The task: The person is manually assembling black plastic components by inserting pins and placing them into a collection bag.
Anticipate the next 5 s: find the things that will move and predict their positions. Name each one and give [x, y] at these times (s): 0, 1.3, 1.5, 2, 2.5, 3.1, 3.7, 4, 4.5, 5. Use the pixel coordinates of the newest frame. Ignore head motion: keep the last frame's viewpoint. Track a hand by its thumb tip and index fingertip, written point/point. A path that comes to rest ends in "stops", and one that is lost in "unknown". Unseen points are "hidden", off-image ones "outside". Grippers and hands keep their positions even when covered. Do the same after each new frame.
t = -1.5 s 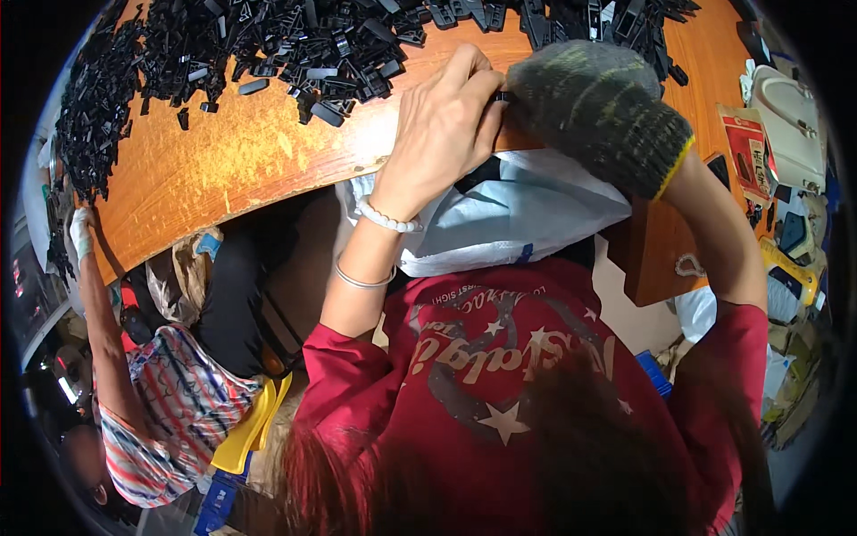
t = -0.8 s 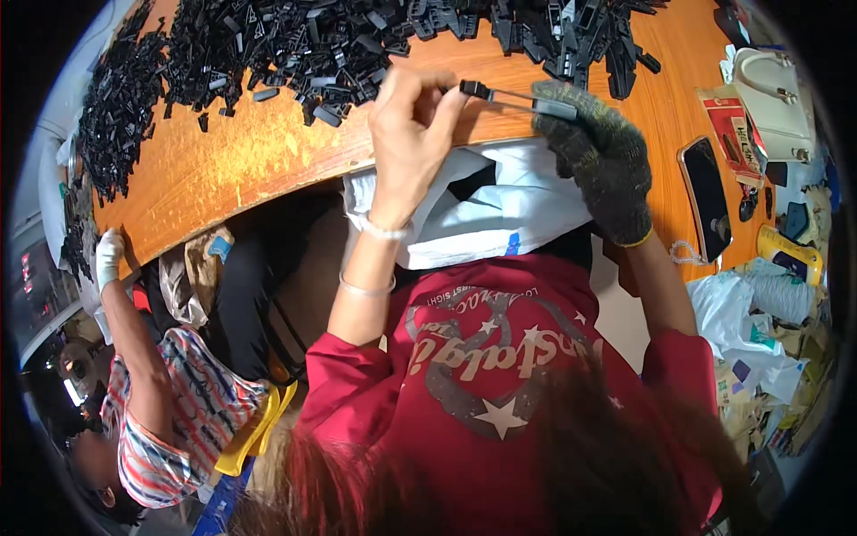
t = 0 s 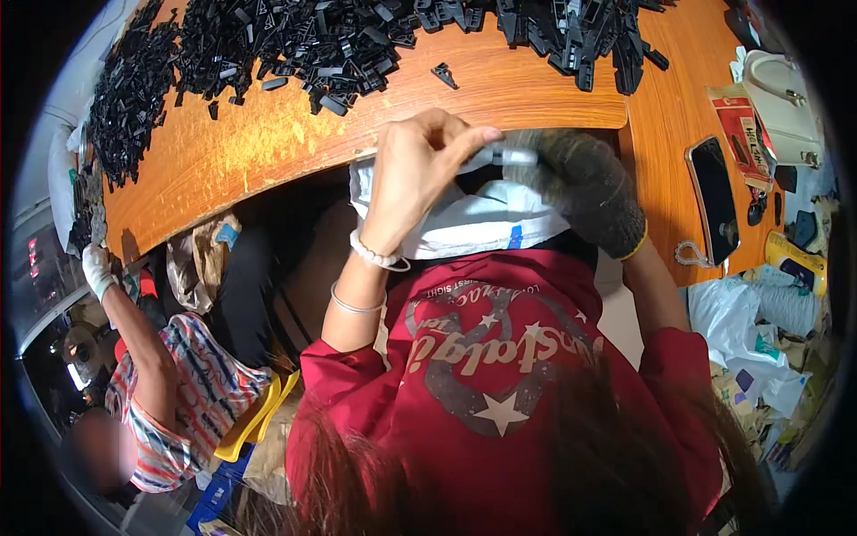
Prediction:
black pronged clip body: hidden [528, 70] [523, 75] [482, 101] [486, 106] hidden hidden hidden hidden hidden
small black plastic clip piece: [445, 75] [448, 77] [451, 86] [459, 106] [459, 108] [457, 109] hidden hidden hidden hidden
black pronged clip body: hidden hidden hidden hidden hidden hidden hidden hidden [471, 43] [497, 116]
left hand: [484, 121]/[458, 141] [446, 92]/[446, 69] [455, 95]/[454, 82] [455, 116]/[454, 109] [456, 116]/[455, 105] [458, 117]/[458, 102] [459, 133]/[481, 135] [482, 138]/[476, 142] [470, 67]/[448, 74] [408, 66]/[369, 41]
right hand: [518, 182]/[510, 149] [507, 123]/[497, 87] [516, 128]/[503, 99] [499, 124]/[490, 98] [510, 120]/[491, 93] [473, 121]/[489, 104] [526, 159]/[501, 119] [518, 176]/[502, 140] [527, 151]/[517, 129] [511, 121]/[495, 105]

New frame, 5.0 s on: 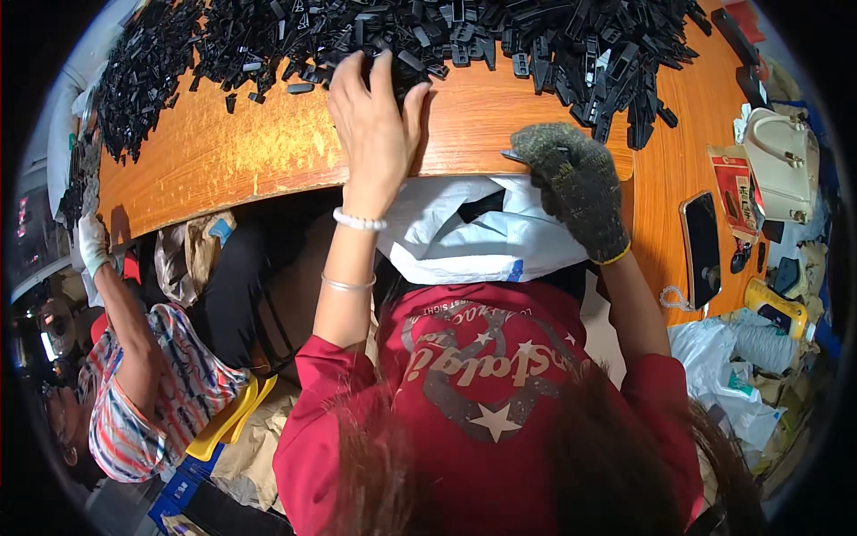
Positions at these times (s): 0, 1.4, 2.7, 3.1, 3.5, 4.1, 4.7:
black pronged clip body: [514, 155] [537, 141] [529, 158] [529, 159] [530, 160] [529, 186] hidden
small black plastic clip piece: hidden [464, 119] [515, 153] [502, 155] [489, 157] [503, 192] hidden
left hand: [435, 93]/[403, 61] [465, 134]/[449, 119] [509, 161]/[510, 151] [508, 161]/[512, 151] [482, 165]/[484, 154] [495, 175]/[493, 189] [617, 144]/[569, 125]
right hand: [527, 162]/[514, 145] [537, 175]/[521, 145] [543, 180]/[535, 156] [533, 175]/[523, 152] [534, 179]/[534, 149] [531, 205]/[524, 182] [570, 217]/[568, 196]

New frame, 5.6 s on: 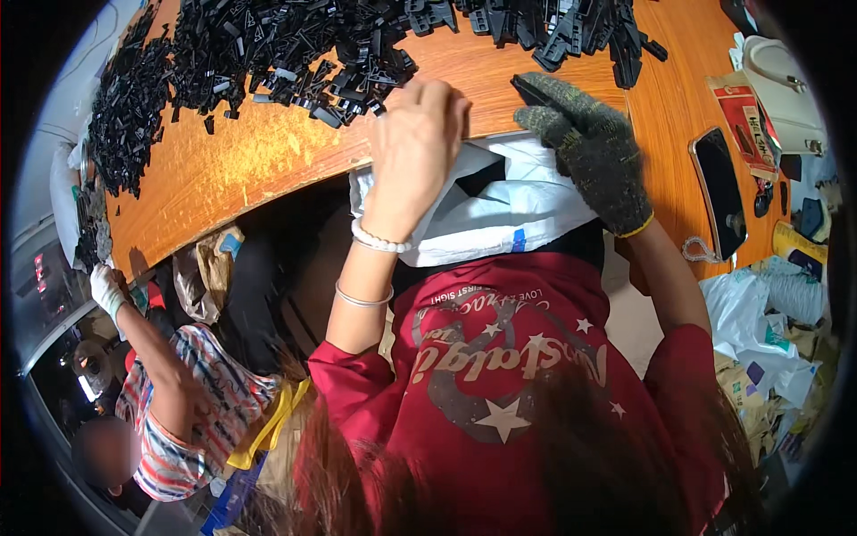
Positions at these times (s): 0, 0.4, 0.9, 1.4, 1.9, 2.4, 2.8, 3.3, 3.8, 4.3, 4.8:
black pronged clip body: [532, 92] [510, 110] [517, 122] [524, 136] [532, 152] [528, 164] hidden hidden hidden hidden hidden
small black plastic clip piece: [458, 106] [480, 114] [477, 119] [477, 114] [457, 168] [499, 170] hidden hidden hidden hidden hidden
black pronged clip body: hidden hidden hidden hidden hidden hidden [552, 45] [542, 84] [492, 114] [491, 116] [490, 132]
small black plastic clip piece: hidden hidden hidden hidden hidden hidden hidden hidden [444, 116] [469, 119] [466, 134]
left hand: [467, 105]/[449, 104] [477, 124]/[476, 109] [477, 130]/[474, 117] [477, 126]/[475, 111] [457, 145]/[499, 153] [492, 153]/[487, 167] [568, 65]/[531, 45] [484, 111]/[470, 104] [435, 129]/[426, 116] [460, 129]/[456, 116] [466, 138]/[462, 121]
right hand: [537, 125]/[521, 98] [529, 130]/[520, 97] [507, 138]/[485, 111] [496, 128]/[485, 104] [555, 163]/[530, 124] [542, 184]/[528, 149] [553, 180]/[543, 158] [543, 112]/[517, 96] [507, 133]/[500, 103] [520, 140]/[490, 107] [497, 136]/[487, 118]

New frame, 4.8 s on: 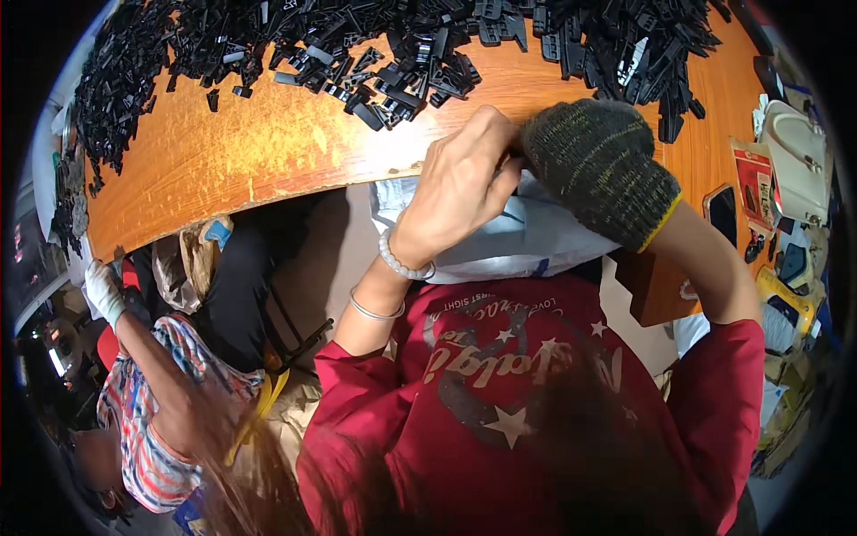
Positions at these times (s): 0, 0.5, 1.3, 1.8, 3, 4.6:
black pronged clip body: [537, 163] [534, 180] hidden hidden hidden hidden
small black plastic clip piece: [517, 163] [515, 184] hidden hidden hidden hidden
black pronged clip body: hidden hidden [603, 97] [556, 121] [558, 127] hidden
small black plastic clip piece: hidden hidden hidden hidden [526, 134] [527, 165]
left hand: [511, 163]/[512, 147] [505, 171]/[513, 151] [582, 109]/[601, 92] [555, 159]/[569, 140] [521, 141]/[518, 126] [515, 163]/[527, 150]
right hand: [539, 166]/[532, 145] [560, 202]/[552, 161] [580, 219]/[577, 186] [621, 160]/[586, 130] [574, 154]/[566, 125] [587, 188]/[573, 145]

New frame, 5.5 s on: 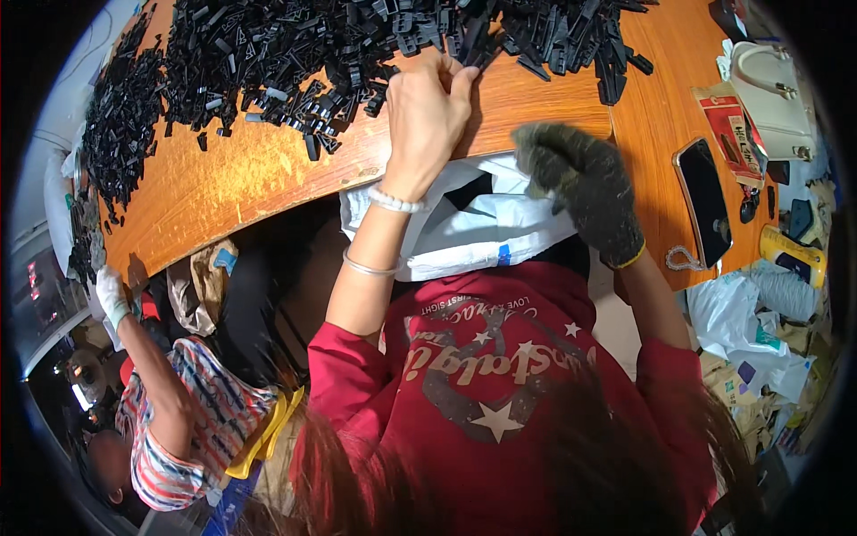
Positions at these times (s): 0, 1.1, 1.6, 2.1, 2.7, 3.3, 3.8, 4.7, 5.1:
black pronged clip body: [475, 47] [494, 104] [492, 106] [505, 112] [498, 125] [491, 139] [516, 173] hidden hidden
small black plastic clip piece: hidden [454, 99] [472, 134] [482, 137] [485, 141] [453, 141] [475, 175] hidden hidden
black pronged clip body: hidden [484, 77] [484, 77] [484, 77] [484, 77] [484, 77] [484, 77] [505, 107] [514, 121]
small black plastic clip piece: hidden hidden [431, 100] [422, 101] [422, 101] [422, 101] [422, 101] [422, 101] [450, 122]
left hand: [474, 71]/[455, 78] [440, 112]/[429, 115] [431, 110]/[421, 103] [476, 143]/[466, 129] [479, 151]/[474, 137] [454, 150]/[446, 137] [450, 155]/[480, 172] [515, 161]/[512, 145] [444, 125]/[444, 109]
right hand: [526, 165]/[515, 144] [502, 127]/[501, 97] [503, 126]/[501, 97] [515, 130]/[513, 100] [526, 164]/[511, 134] [508, 156]/[507, 130] [528, 179]/[507, 147] [533, 150]/[517, 121] [514, 143]/[513, 108]

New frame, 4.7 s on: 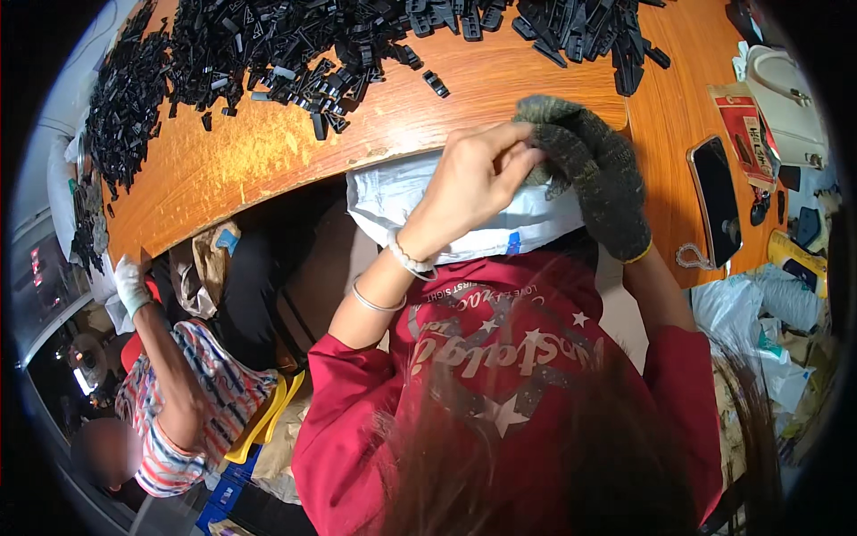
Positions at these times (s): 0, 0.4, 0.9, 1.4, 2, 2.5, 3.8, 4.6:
black pronged clip body: [518, 92] [527, 106] [504, 109] [506, 121] [509, 138] [512, 158] hidden hidden
small black plastic clip piece: [435, 83] [461, 105] [477, 109] [464, 123] [446, 144] [478, 158] hidden hidden
small black plastic clip piece: hidden hidden hidden hidden hidden hidden [401, 52] [487, 100]
left hand: [527, 147]/[524, 130] [456, 108]/[456, 92] [476, 119]/[472, 109] [474, 123]/[467, 116] [431, 137]/[458, 120] [481, 128]/[471, 135] [421, 61]/[392, 73] [475, 110]/[470, 102]
right hand: [546, 136]/[530, 107] [526, 128]/[527, 93] [509, 125]/[508, 91] [495, 139]/[492, 109] [519, 154]/[501, 123] [516, 179]/[501, 147] [537, 130]/[515, 101] [543, 105]/[518, 64]

